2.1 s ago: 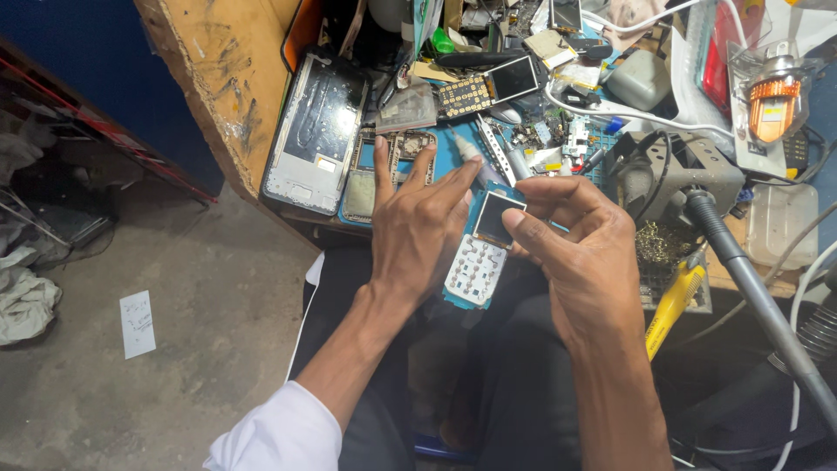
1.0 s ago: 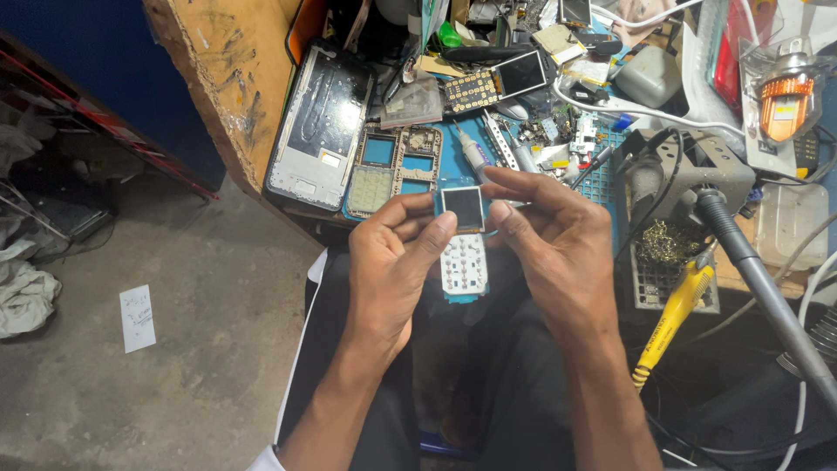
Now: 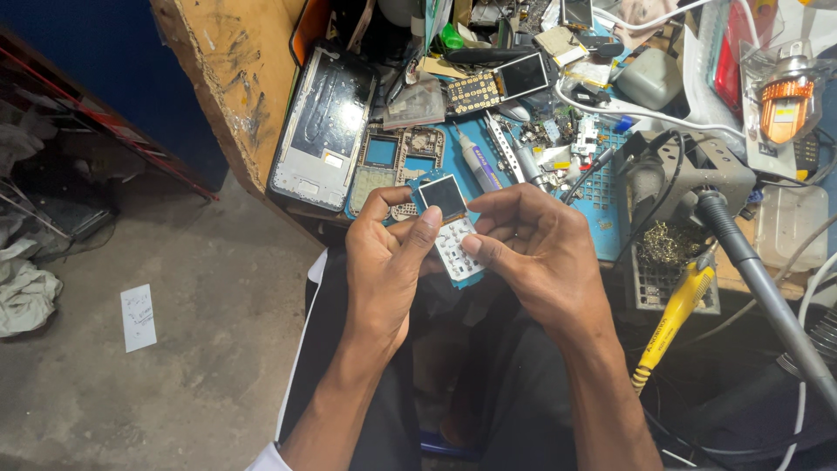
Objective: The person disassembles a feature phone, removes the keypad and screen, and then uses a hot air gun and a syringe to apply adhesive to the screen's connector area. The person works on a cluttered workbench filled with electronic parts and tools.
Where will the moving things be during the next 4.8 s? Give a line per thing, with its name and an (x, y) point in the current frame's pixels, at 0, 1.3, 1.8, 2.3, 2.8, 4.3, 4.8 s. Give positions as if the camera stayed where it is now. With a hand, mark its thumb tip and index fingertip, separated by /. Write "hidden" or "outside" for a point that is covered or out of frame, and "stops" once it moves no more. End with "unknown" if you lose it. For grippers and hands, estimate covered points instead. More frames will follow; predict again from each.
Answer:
blue phone circuit board: (451, 232) (474, 236) (475, 235) (476, 233) (477, 230) (492, 223) (480, 232)
small white-backed LCD screen: (442, 198) (473, 206) (480, 204) (480, 202) (484, 199) (502, 190) (487, 197)
white keypad dome sheet: (459, 249) (478, 259) (475, 258) (476, 261) (475, 254) (391, 176) (391, 176)
left hand: (437, 211)/(423, 189) (461, 239)/(457, 189) (464, 246)/(450, 186) (465, 249)/(452, 181) (464, 242)/(454, 183) (382, 160)/(375, 146) (475, 231)/(466, 193)
right hand: (462, 243)/(473, 208) (481, 214)/(481, 176) (487, 215)/(491, 180) (487, 212)/(493, 179) (492, 208)/(497, 175) (511, 202)/(521, 170) (498, 207)/(504, 172)

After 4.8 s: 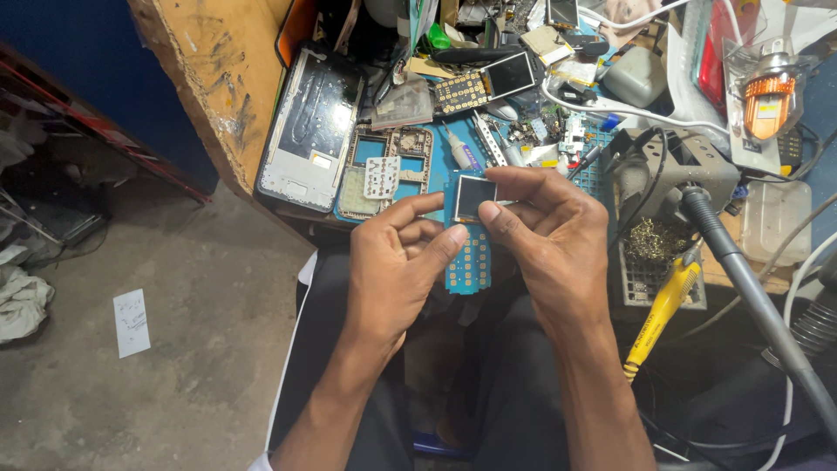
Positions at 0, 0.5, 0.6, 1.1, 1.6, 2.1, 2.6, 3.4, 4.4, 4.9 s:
blue phone circuit board: (468, 233) (462, 236) (462, 236) (453, 235) (444, 234) (445, 240) (433, 251) (439, 243) (450, 248) (446, 241)
small white-backed LCD screen: (475, 198) (471, 201) (471, 201) (476, 200) (494, 201) (468, 231) (458, 237) (466, 227) (487, 204) (488, 216)
left hand: (464, 231)/(455, 194) (451, 227)/(451, 201) (450, 225)/(450, 202) (441, 223)/(440, 201) (434, 221)/(422, 183) (443, 223)/(442, 209) (427, 214)/(438, 218) (422, 212)/(442, 218) (451, 233)/(455, 223) (434, 230)/(419, 177)
right hand: (486, 208)/(492, 173) (478, 210)/(486, 175) (477, 210)/(486, 176) (486, 205)/(493, 175) (498, 217)/(508, 200) (488, 248)/(485, 236) (474, 256)/(473, 242) (476, 240)/(488, 223) (493, 213)/(506, 191) (487, 226)/(496, 214)

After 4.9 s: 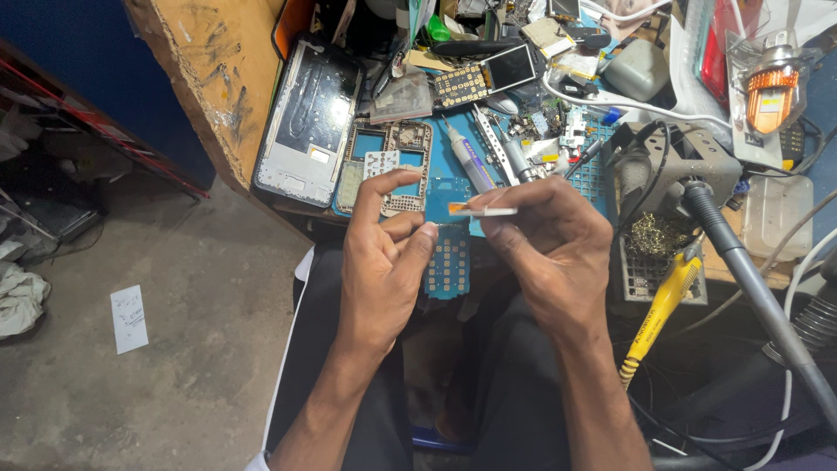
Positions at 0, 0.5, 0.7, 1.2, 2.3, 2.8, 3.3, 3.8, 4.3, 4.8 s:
blue phone circuit board: (447, 237) (445, 230) (443, 228) (429, 224) (450, 223) stops
small white-backed LCD screen: (489, 212) (457, 241) (455, 242) (438, 244) (443, 247) (433, 246) (435, 241) (431, 239) stops
left hand: (435, 226)/(420, 172) (431, 218)/(422, 178) (435, 228)/(420, 179) (419, 221)/(404, 180) (451, 233)/(441, 172) (449, 237)/(447, 199) (450, 234)/(447, 205) (446, 236)/(454, 206) (443, 227)/(435, 217) (450, 226)/(445, 206)
right hand: (489, 221)/(498, 210) (481, 254)/(473, 241) (475, 254)/(469, 241) (448, 269)/(450, 239) (464, 226)/(495, 175) (448, 241)/(476, 167) (468, 224)/(488, 178) (477, 216)/(489, 179) (459, 229)/(481, 182) (468, 221)/(487, 181)

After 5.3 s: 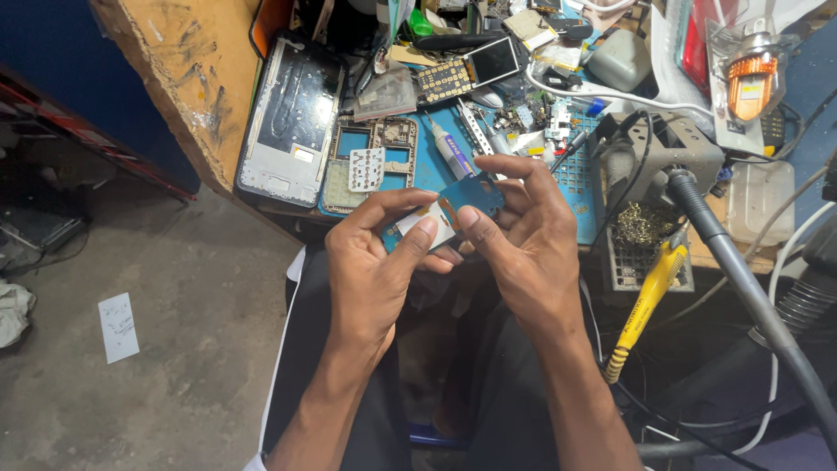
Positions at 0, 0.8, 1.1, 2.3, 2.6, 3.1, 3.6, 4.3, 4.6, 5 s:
blue phone circuit board: (443, 213) (446, 192) (452, 188) (454, 192) (446, 191) (415, 209) (408, 230) (417, 230) stops
small white-backed LCD screen: (424, 226) (431, 205) (433, 203) (438, 204) (429, 202) (404, 223) (401, 244) (416, 245) stops
gray soldering iron: (726, 254) (726, 254) (733, 268) (756, 289) (756, 293) (678, 285) (607, 263) (542, 257) (540, 232) (514, 235)
left hand: (434, 220)/(433, 194) (439, 197)/(440, 173) (439, 195)/(443, 173) (448, 197)/(448, 172) (440, 197)/(439, 171) (414, 219)/(410, 199) (409, 238)/(403, 222) (426, 248)/(408, 226) (422, 249)/(417, 222) (420, 247)/(420, 226)
right hand: (460, 209)/(478, 162) (660, 269)/(671, 230) (674, 262)/(707, 226) (747, 292)/(769, 255) (784, 324)/(773, 282) (669, 284)/(680, 262) (583, 256)/(605, 227) (521, 248)/(534, 226) (519, 226)/(524, 192) (491, 222)/(490, 190)

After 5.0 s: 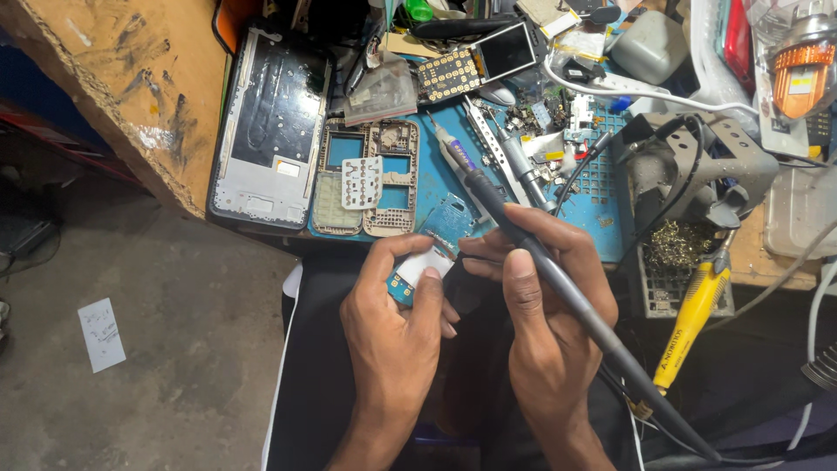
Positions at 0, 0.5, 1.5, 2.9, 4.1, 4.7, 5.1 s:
blue phone circuit board: (433, 249) (433, 250) (428, 238) (422, 239) stops
small white-backed LCD screen: (424, 267) (417, 265) (413, 248) (400, 250) stops
gray soldering iron: (543, 264) (553, 255) (569, 269) (588, 273) (580, 284) stops
left hand: (433, 268)/(433, 244) (445, 263)/(430, 247) (442, 251)/(421, 223) (429, 243)/(411, 217) stops
right hand: (518, 253)/(514, 212) (532, 251)/(529, 210) (534, 262)/(544, 220) (536, 259)/(554, 226) (517, 271)/(531, 235) (510, 273)/(521, 243) (510, 272)/(522, 245)

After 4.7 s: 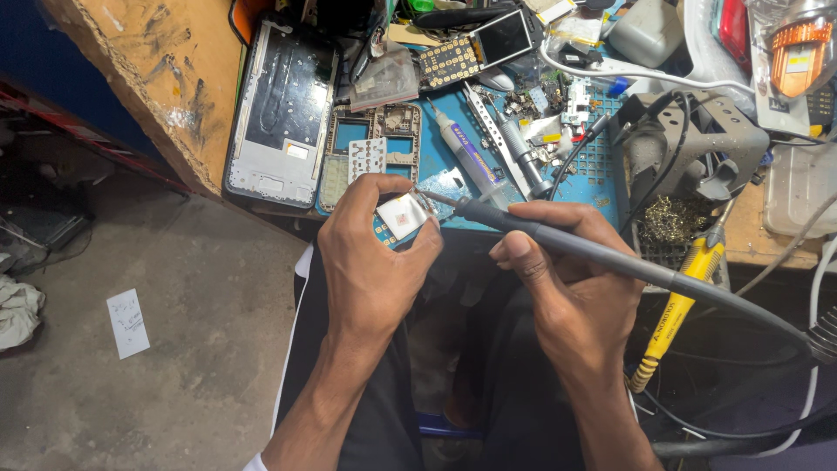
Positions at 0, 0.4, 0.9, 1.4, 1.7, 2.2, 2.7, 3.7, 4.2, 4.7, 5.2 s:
left hand: (431, 219)/(406, 187) (431, 218)/(409, 187) (430, 217)/(408, 190) (425, 216)/(406, 190) (420, 217)/(402, 192) (420, 218)/(400, 195) (416, 217)/(399, 196) stops
right hand: (508, 236)/(519, 209) (508, 235)/(520, 211) (511, 235)/(520, 212) (512, 235)/(521, 214) (513, 238)/(523, 216) (515, 242)/(524, 221) (519, 245)/(527, 226) (512, 237)/(522, 215) (503, 230)/(513, 209) stops

